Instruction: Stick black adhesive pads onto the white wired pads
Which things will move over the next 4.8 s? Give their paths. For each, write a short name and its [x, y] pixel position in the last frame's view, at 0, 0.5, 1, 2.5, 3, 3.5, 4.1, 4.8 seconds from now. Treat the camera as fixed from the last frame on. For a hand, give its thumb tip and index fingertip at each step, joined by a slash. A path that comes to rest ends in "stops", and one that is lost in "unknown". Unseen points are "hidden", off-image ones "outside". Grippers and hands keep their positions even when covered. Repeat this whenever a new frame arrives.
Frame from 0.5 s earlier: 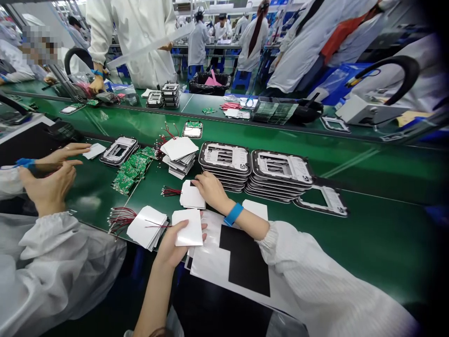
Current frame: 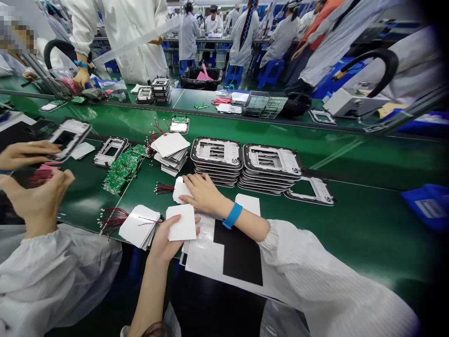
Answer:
white wired pad: [181, 223] [185, 235] [232, 238] [234, 238] [237, 243] [256, 261] [265, 266] [259, 264]
black adhesive pad: hidden hidden hidden hidden hidden [285, 264] [270, 252] [266, 250]
left hand: [184, 215]/[186, 205] [186, 226]/[184, 213] [231, 229]/[229, 213] [240, 237]/[230, 212] [238, 241]/[238, 216] [267, 269]/[261, 231] [266, 257]/[271, 239] [261, 252]/[262, 238]
right hand: [180, 195]/[183, 177] [216, 205]/[212, 191] [262, 245]/[256, 245] [260, 238]/[259, 241] unknown

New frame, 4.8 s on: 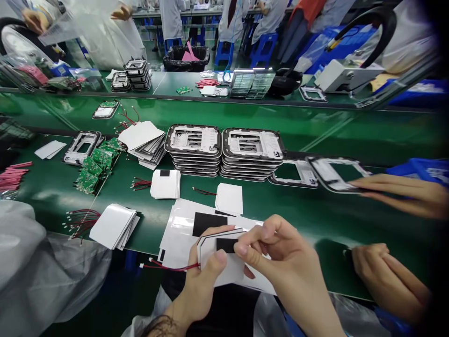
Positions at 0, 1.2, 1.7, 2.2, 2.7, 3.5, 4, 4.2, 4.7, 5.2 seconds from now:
white wired pad: [222, 259] [221, 260] [220, 258] [220, 254] [219, 253] [198, 224] [168, 188] [165, 185] [160, 179] [159, 182]
white wired pad: hidden hidden hidden hidden hidden [177, 238] [161, 232] [162, 225] [160, 203] [153, 203]
black adhesive pad: [227, 245] [224, 244] [224, 242] [224, 240] [217, 236] [200, 207] hidden hidden hidden hidden
left hand: [223, 248]/[231, 230] [221, 245]/[227, 233] [220, 243]/[223, 231] [221, 239]/[223, 228] [220, 240]/[220, 222] [177, 223]/[179, 204] [155, 222]/[165, 215] [153, 214]/[160, 210] [150, 195]/[159, 187] [148, 196]/[153, 190]
right hand: [237, 239]/[266, 244] [233, 239]/[265, 248] [233, 235]/[263, 249] [231, 234]/[259, 255] [220, 226]/[231, 226] [194, 200]/[204, 214] [163, 171]/[169, 173] [160, 169]/[166, 172] [163, 179]/[161, 173] [172, 203]/[155, 168]

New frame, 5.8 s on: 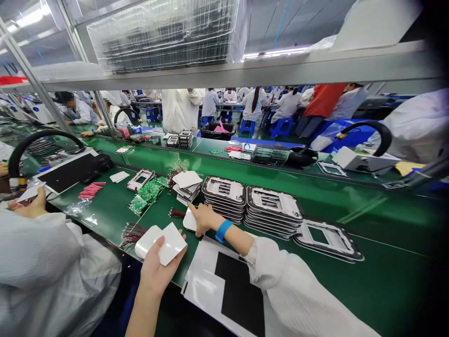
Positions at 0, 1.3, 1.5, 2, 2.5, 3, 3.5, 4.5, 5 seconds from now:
white wired pad: [170, 243] [215, 256] [237, 268] [238, 267] [234, 264] [233, 263] [237, 270] stops
left hand: [167, 237]/[170, 230] [216, 247]/[217, 241] [236, 257]/[242, 254] [238, 260]/[247, 257] [233, 256]/[241, 251] [232, 256]/[238, 251] [236, 263]/[249, 263] [235, 263]/[244, 260] [235, 264]/[244, 260]
right hand: [199, 238]/[188, 202] [271, 278]/[268, 288] [265, 293]/[258, 292] [264, 291]/[256, 292] [268, 296]/[262, 301] [269, 292]/[267, 301] [270, 293]/[269, 303] [269, 291]/[269, 298] [279, 293]/[277, 301]

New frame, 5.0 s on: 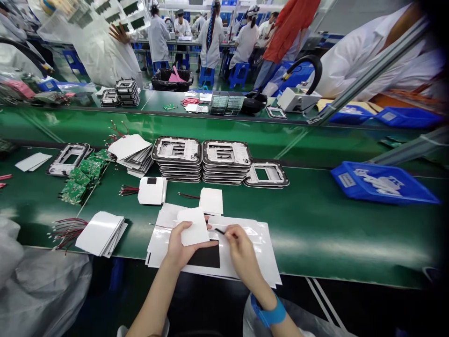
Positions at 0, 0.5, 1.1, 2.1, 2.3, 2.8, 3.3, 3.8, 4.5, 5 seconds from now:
white wired pad: [194, 227] [202, 228] [219, 243] [220, 254] [220, 254] [219, 254] [219, 254] [219, 252] [219, 249] [213, 246]
black adhesive pad: [220, 231] [244, 222] [231, 242] [226, 238] [226, 238] [226, 237] [224, 237] [224, 234] [224, 232] [214, 231]
left hand: [193, 223]/[201, 216] [203, 224]/[214, 217] [220, 258]/[223, 217] [226, 236]/[231, 228] [227, 236]/[231, 228] [227, 234]/[229, 228] [225, 230]/[228, 226] [225, 229]/[227, 224] [226, 229]/[231, 223] [215, 230]/[216, 221]
right hand: [230, 231]/[229, 237] [253, 223]/[254, 224] [238, 233]/[255, 222] [233, 228]/[265, 227] [231, 229]/[267, 227] [232, 228]/[265, 227] [234, 227]/[264, 232] [235, 227]/[266, 235] [237, 227]/[262, 238] [216, 227]/[219, 218]

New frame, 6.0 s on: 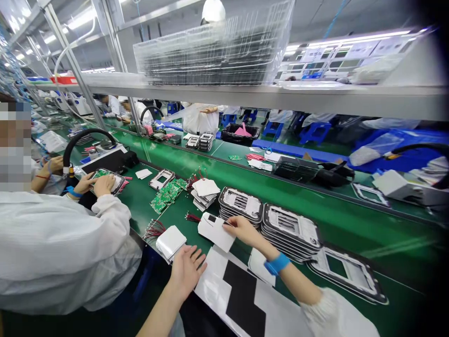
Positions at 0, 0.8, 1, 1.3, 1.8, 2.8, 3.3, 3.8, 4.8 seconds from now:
white wired pad: [217, 231] [208, 228] [212, 231] [211, 231] [205, 226] [204, 221] stops
black adhesive pad: [228, 223] [218, 221] [215, 220] [214, 220] hidden [205, 214] stops
white wired pad: [261, 266] [261, 266] [261, 266] [261, 266] [261, 266] [261, 266] [261, 264] [260, 268] [177, 237]
left hand: [192, 246]/[197, 245] [195, 226]/[204, 228] [195, 228]/[206, 229] [196, 229]/[206, 227] [193, 225]/[204, 225] unknown
right hand: [221, 225]/[226, 230] [212, 220]/[211, 214] [213, 225]/[214, 215] [211, 225]/[213, 215] [202, 220]/[204, 215] unknown

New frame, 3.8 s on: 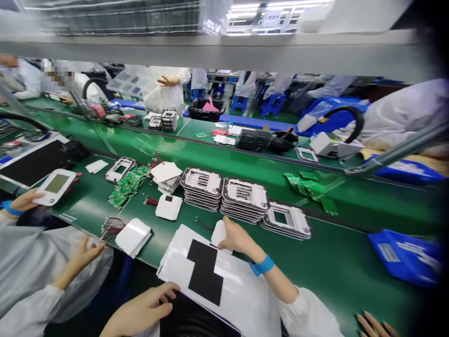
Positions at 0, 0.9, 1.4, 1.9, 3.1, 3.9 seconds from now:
white wired pad: [221, 236] [139, 230] hidden hidden hidden hidden
stack of white wired pads: [133, 237] [133, 237] [132, 238] [130, 242] [147, 234] [150, 232]
left hand: [171, 306]/[179, 291] [120, 261]/[116, 257] [122, 245]/[127, 245] [127, 238]/[134, 237] [141, 254]/[144, 239] [143, 262]/[144, 255]
right hand: [219, 242]/[222, 226] [138, 224]/[141, 217] [134, 229]/[138, 217] [128, 236]/[131, 230] [143, 240]/[152, 230] [143, 235]/[150, 226]

